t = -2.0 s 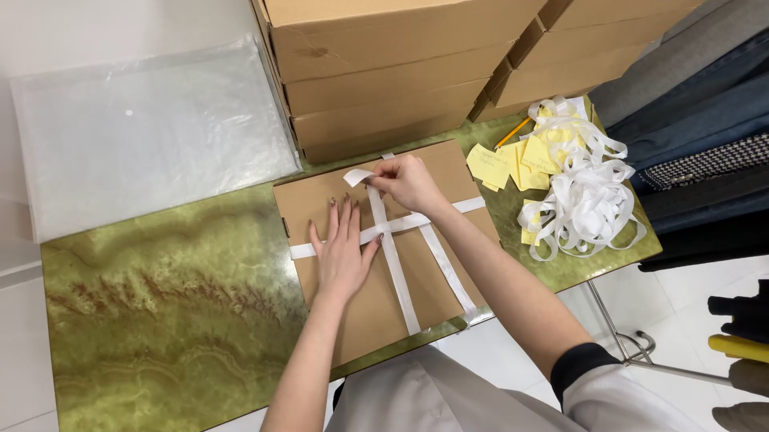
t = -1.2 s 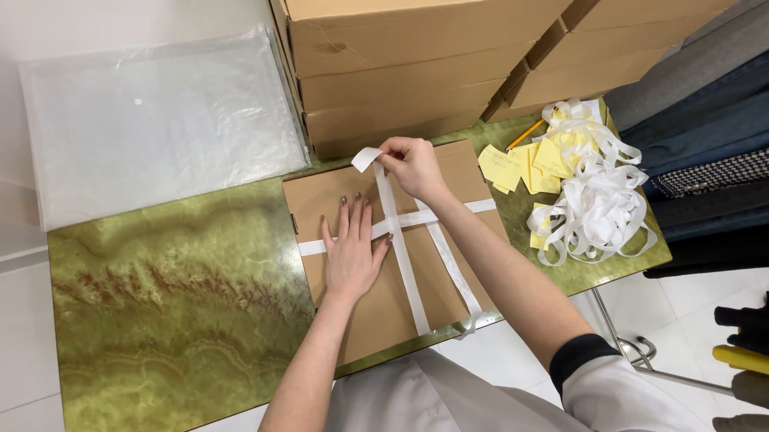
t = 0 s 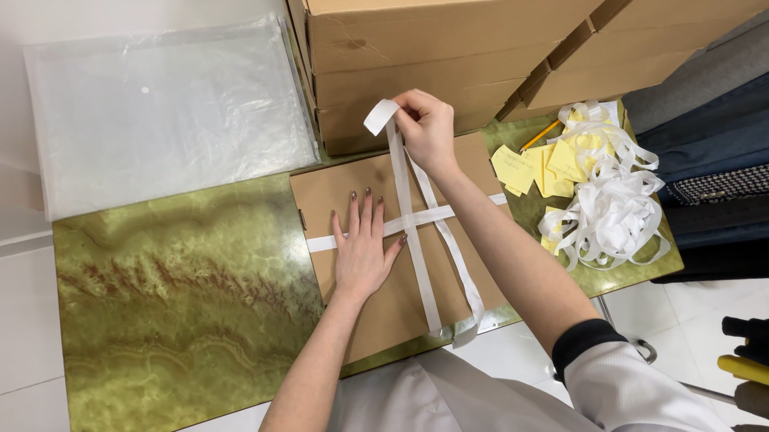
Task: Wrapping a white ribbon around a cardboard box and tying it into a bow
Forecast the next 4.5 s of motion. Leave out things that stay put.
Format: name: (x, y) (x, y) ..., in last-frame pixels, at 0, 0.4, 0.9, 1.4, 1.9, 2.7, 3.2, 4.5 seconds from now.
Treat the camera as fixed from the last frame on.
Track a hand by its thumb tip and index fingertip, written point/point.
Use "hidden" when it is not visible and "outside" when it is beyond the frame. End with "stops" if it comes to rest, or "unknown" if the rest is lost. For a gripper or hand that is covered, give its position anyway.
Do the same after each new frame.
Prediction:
white ribbon: (407, 220) (411, 217) (417, 216) (420, 221) (419, 227) (410, 233) (417, 238) (464, 222)
left hand: (405, 238)/(381, 203) (407, 235)/(381, 201) (402, 217)/(382, 184) (424, 171)/(441, 180) (414, 167)/(432, 180) (388, 148)/(403, 166) (416, 155)/(424, 169) (477, 179)/(492, 150)
right hand: (394, 106)/(388, 113) (398, 95)/(392, 103) (392, 100)/(393, 112) (452, 165)/(455, 135) (463, 281)/(477, 281) (477, 299)/(480, 304) (491, 302)/(488, 307) (520, 179)/(500, 156)

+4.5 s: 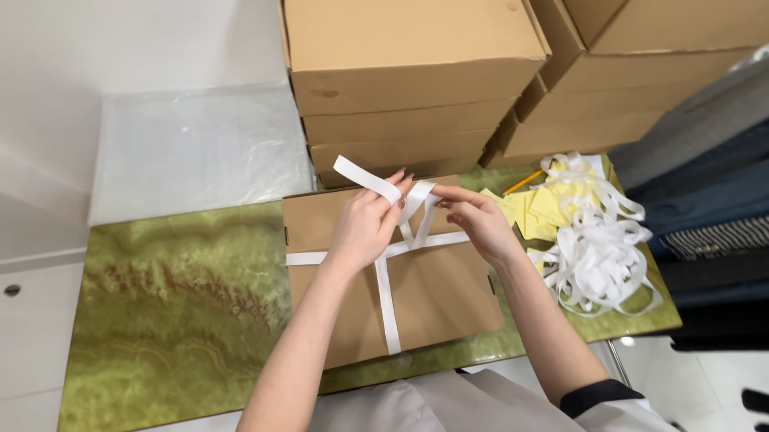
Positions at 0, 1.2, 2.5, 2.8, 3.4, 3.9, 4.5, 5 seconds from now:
white ribbon: (394, 240) (395, 236) (399, 224) (402, 219) (400, 222) (400, 227) (392, 235) (385, 237)
left hand: (398, 201)/(412, 179) (363, 186)/(372, 169) (415, 180)/(405, 203) (408, 185)/(405, 194) (370, 211)/(368, 213) (393, 227)/(386, 233) (390, 222)/(383, 235) (373, 220)/(372, 237)
right hand: (448, 208)/(433, 188) (446, 176)/(439, 156) (403, 207)/(389, 197) (402, 196)/(391, 191) (397, 205)/(391, 197) (391, 209)/(388, 200) (410, 206)/(407, 201) (401, 253)/(395, 222)

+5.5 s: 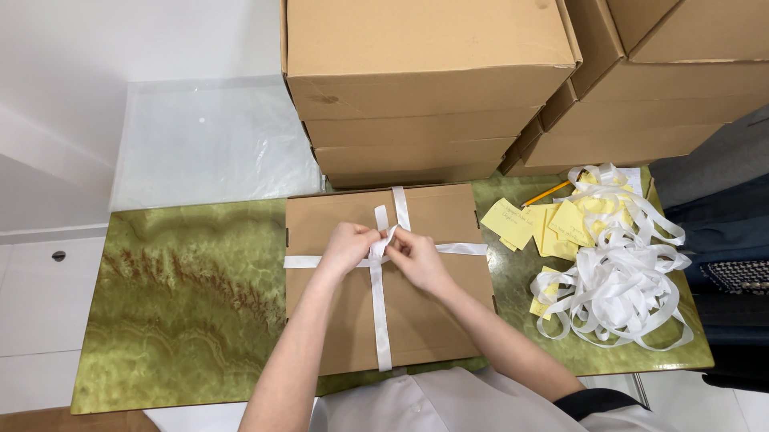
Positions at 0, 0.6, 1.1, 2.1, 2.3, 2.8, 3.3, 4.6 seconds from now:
white ribbon: (379, 250) (392, 246) (399, 255) (390, 255) (389, 256) (387, 258) (383, 259) (389, 254)
left hand: (377, 238)/(377, 248) (363, 240)/(364, 247) (318, 249)/(316, 256) (291, 253)/(287, 262) (295, 244)/(290, 255) (328, 232)/(325, 239) (322, 242)/(319, 248) (387, 245)/(394, 256)
right hand: (388, 251)/(388, 252) (430, 245)/(431, 253) (482, 248)/(481, 252) (474, 245)/(477, 249) (469, 231)/(471, 232) (373, 241)/(360, 234) (364, 241)/(360, 244) (430, 263)/(432, 245)

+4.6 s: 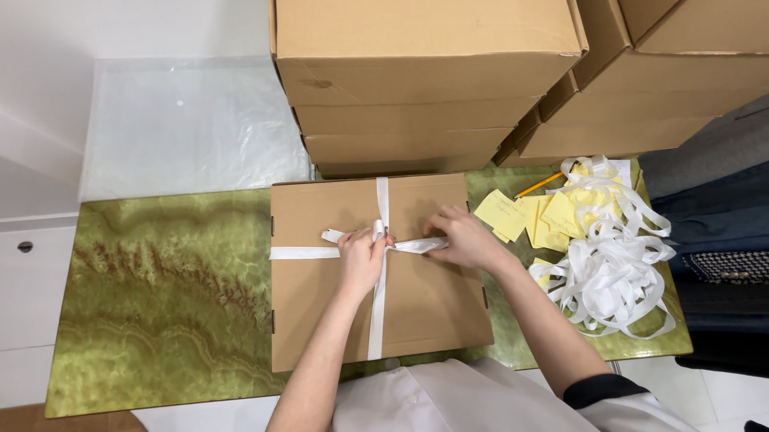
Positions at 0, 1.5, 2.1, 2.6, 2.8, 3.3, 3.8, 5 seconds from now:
left hand: (385, 237)/(392, 249) (398, 252)/(406, 251) (393, 243)/(405, 245) (385, 244)/(402, 252) (378, 244)/(396, 248) (374, 240)/(392, 237) (374, 238)/(393, 235) (354, 248)/(353, 258)
right hand: (429, 256)/(431, 237) (401, 215)/(404, 224) (407, 215)/(383, 204) (387, 237)/(382, 236) (395, 242)/(402, 241) (407, 250)/(404, 240) (394, 246)/(395, 257) (397, 234)/(398, 246)

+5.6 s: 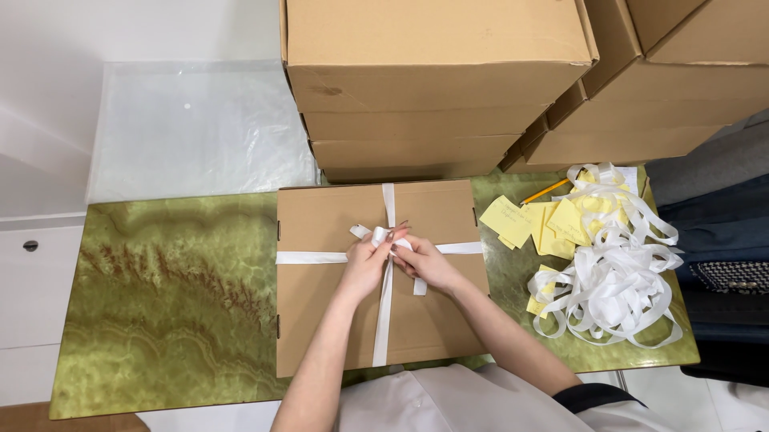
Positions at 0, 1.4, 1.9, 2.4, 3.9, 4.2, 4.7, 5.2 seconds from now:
left hand: (399, 236)/(413, 235) (386, 260)/(381, 261) (389, 255)/(394, 251) (392, 257)/(391, 260) (363, 247)/(368, 250) (359, 251)/(361, 255) (354, 246)/(356, 250) (356, 241)/(355, 225)
right hand: (395, 246)/(393, 255) (396, 241)/(394, 243) (396, 245)/(393, 251) (393, 233)/(388, 241) (425, 262)/(429, 265) (434, 261)/(441, 266) (448, 258)/(453, 260) (435, 268)/(437, 241)

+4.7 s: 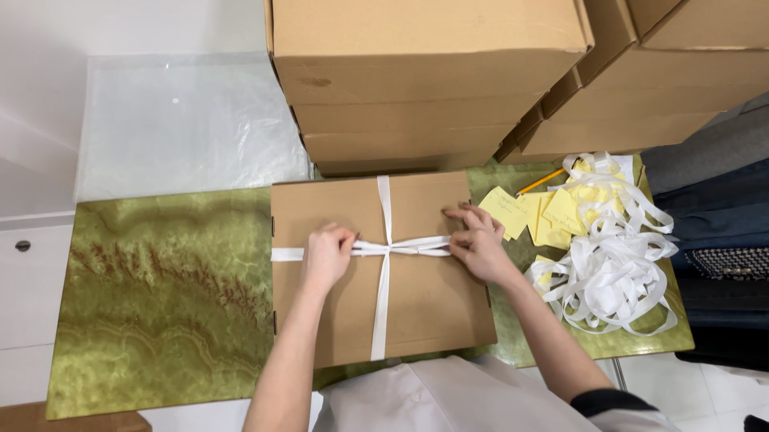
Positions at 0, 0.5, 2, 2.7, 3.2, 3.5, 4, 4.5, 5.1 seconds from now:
left hand: (351, 239)/(353, 244) (353, 234)/(352, 218) (383, 256)/(379, 250) (373, 245)/(373, 241) (369, 238)/(373, 237) (369, 233)/(371, 233) (363, 229)/(365, 229) (362, 224)/(364, 225) (399, 277)/(396, 251)
right hand: (446, 250)/(451, 252) (433, 260)/(434, 233) (404, 241)/(408, 243) stops

